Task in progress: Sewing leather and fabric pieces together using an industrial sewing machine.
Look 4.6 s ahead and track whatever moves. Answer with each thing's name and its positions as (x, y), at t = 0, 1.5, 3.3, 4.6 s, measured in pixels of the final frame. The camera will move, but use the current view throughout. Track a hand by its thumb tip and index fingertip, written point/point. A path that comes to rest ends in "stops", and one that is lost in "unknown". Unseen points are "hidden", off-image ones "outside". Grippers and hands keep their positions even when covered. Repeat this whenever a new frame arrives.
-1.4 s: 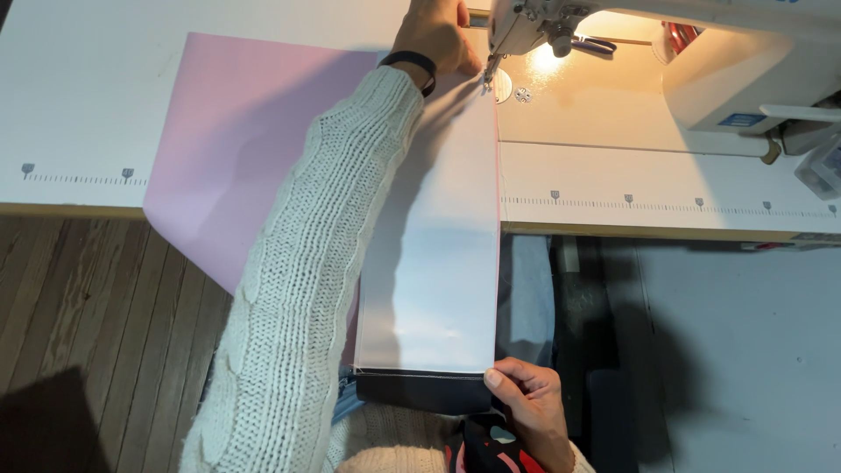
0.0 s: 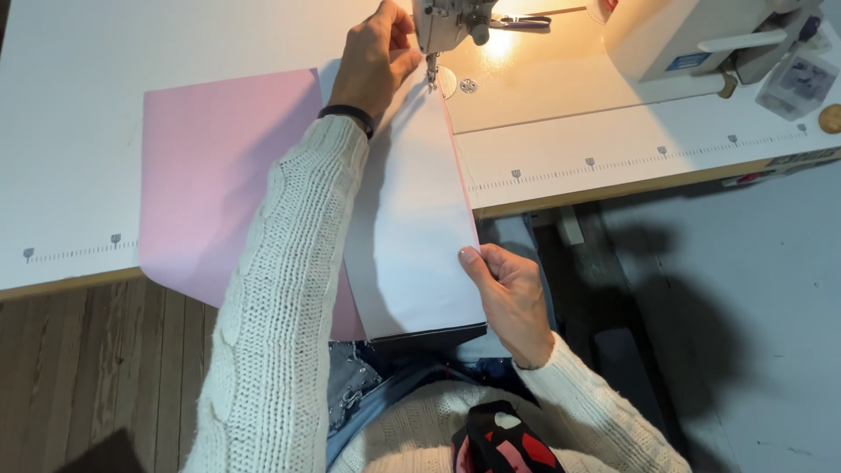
pink, white and black leather workpiece: (357, 204) (356, 198) (349, 143) (333, 122)
left hand: (413, 55)/(411, 36) (428, 63)/(418, 60) (395, 66)/(389, 51) (393, 57)/(390, 15)
right hand: (468, 255)/(453, 260) (475, 265)/(457, 270) (468, 229)/(455, 232) (469, 224)/(448, 219)

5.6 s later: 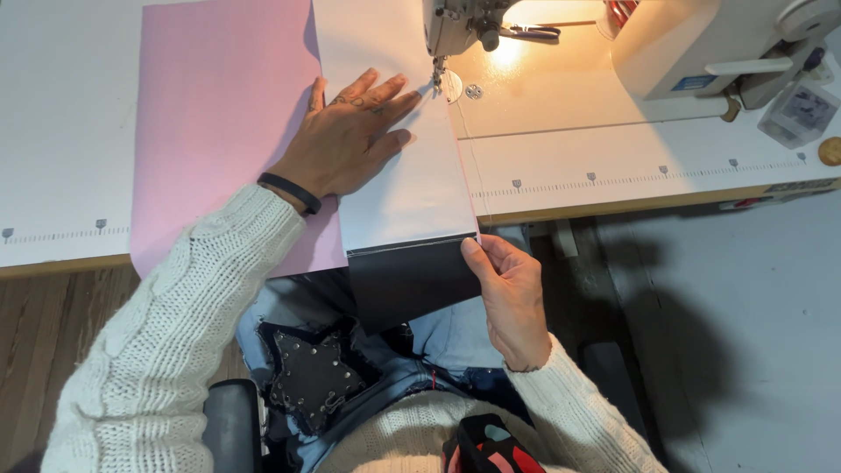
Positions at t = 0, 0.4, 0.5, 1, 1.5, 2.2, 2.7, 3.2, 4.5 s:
left hand: (404, 134)/(412, 95) (394, 118)/(400, 84) (393, 119)/(400, 82) (394, 114)/(401, 81) (391, 114)/(396, 82) (393, 106)/(395, 72) (388, 97)/(388, 61) (385, 70)/(389, 39) (278, 67)/(258, 27)
right hand: (470, 247)/(460, 235) (471, 246)/(458, 237) (471, 245)/(459, 237) (470, 244)/(460, 235) (469, 241)/(458, 235) (472, 233)/(461, 232) (472, 246)/(464, 245) (462, 269)/(453, 267) (470, 272)/(458, 267)

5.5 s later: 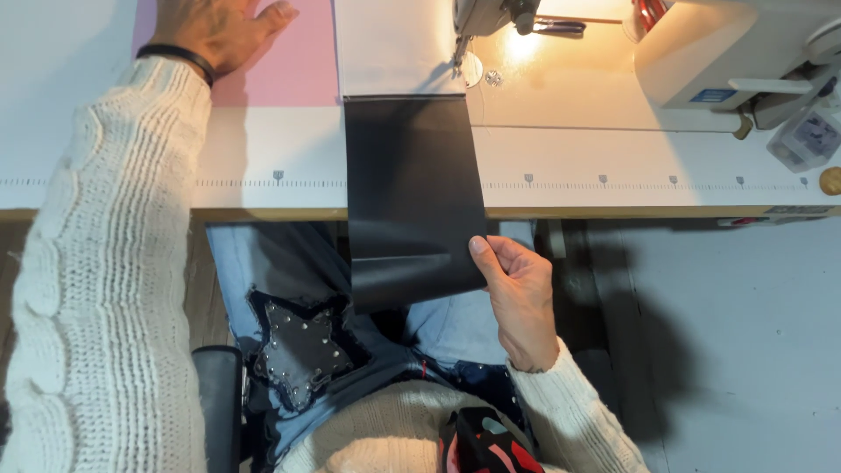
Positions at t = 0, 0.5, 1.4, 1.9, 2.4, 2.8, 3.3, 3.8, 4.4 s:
pink, white and black leather workpiece: (365, 68) (365, 67) (379, 75) (378, 84) (380, 83) (380, 89) (376, 85) (377, 80) (375, 78)
left hand: (288, 7)/outside (295, 3)/outside (431, 101)/(451, 74) (432, 85)/(453, 71) (427, 79)/(454, 69) stops
right hand: (478, 248)/(467, 242) (476, 239)/(464, 243) (481, 235)/(468, 231) (481, 233)/(467, 230) (476, 232)/(462, 228) (473, 231)/(458, 228) (473, 229)/(457, 227) (467, 228)/(450, 226) (468, 226)/(451, 224)

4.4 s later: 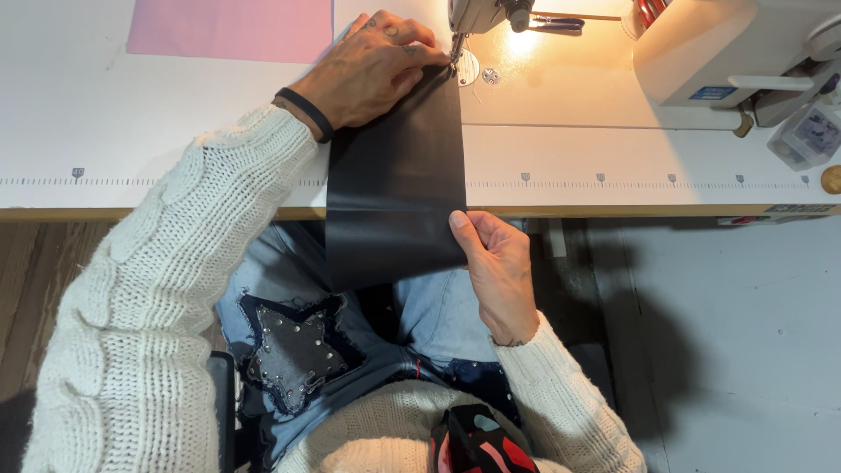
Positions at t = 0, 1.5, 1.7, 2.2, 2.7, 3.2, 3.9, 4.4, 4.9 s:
pink, white and black leather workpiece: (365, 72) (340, 155) (359, 179) (371, 190) (358, 174) (366, 150) (347, 126) (339, 140) (328, 139)
left hand: (416, 70)/(441, 62) (305, 202)/(341, 162) (394, 190)/(405, 117) (437, 177)/(449, 151) (435, 148)/(444, 132) (420, 46)/(425, 22) (378, 52)/(392, 33) (363, 104)/(427, 78) (380, 85)/(404, 90)
right hand: (458, 220)/(442, 219) (577, 187)/(557, 189) (596, 156)/(583, 155) (612, 122)/(608, 142) (542, 122)/(543, 143) (533, 145)/(523, 159) (458, 171)/(473, 182) (429, 190)/(446, 211) (478, 135)/(461, 96)

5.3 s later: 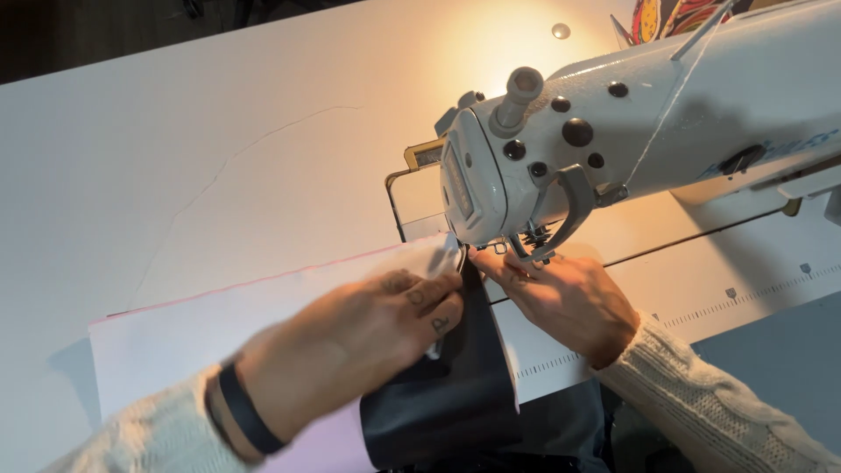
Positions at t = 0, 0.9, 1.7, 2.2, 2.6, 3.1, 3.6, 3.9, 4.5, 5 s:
pink, white and black leather workpiece: (322, 368) (322, 351) (309, 395) (301, 374) (297, 364) (302, 369) (307, 378) (297, 371) stops
white sewing machine reverse lever: (815, 180) (815, 180) (815, 180) (815, 180) (815, 180) (815, 180) (818, 198) (821, 208) (827, 199) (827, 197)
left hand: (404, 320)/(449, 289) (357, 233)/(378, 247) (499, 388)/(473, 336) (432, 275)/(434, 236) (437, 268)/(426, 249) (434, 266)/(445, 230) (441, 274)/(455, 243) (438, 269)/(453, 238) stops
right hand: (505, 268)/(473, 247) (499, 270)/(466, 229) (490, 274)/(470, 228) (491, 270)/(468, 234) (498, 271)/(473, 235) (537, 300)/(506, 291) (727, 257)/(771, 251) (728, 257)/(762, 244) (739, 246)/(778, 247) (737, 243)/(780, 245)

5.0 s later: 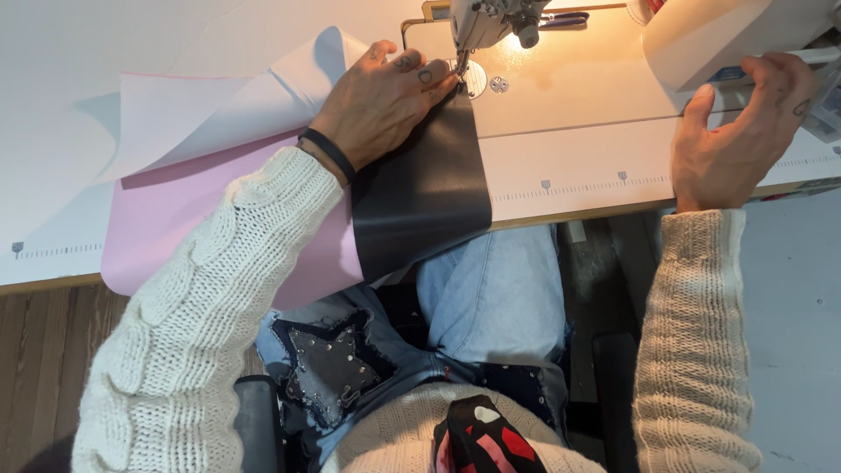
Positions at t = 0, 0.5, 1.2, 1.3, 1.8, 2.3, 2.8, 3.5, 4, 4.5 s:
white sewing machine reverse lever: (802, 56) (804, 61) (773, 86) (774, 84) (775, 82) (791, 65) (804, 49) stops
left hand: (433, 92)/(451, 67) (434, 86)/(450, 69) (430, 85)/(456, 66) (430, 85)/(454, 67) (428, 96)/(453, 77) (423, 90)/(446, 78) (415, 105)/(441, 76) (427, 115)/(433, 95) (411, 122)/(436, 94) (444, 141)/(455, 104)
right hand: (710, 91)/(741, 68) (708, 94)/(740, 71) (706, 101)/(713, 111) (709, 100)/(715, 110) (714, 99)/(718, 102) (716, 99)/(739, 84) (476, 262)/(477, 236) (463, 234)/(469, 235) (443, 264)/(431, 268) (456, 261)/(453, 254)

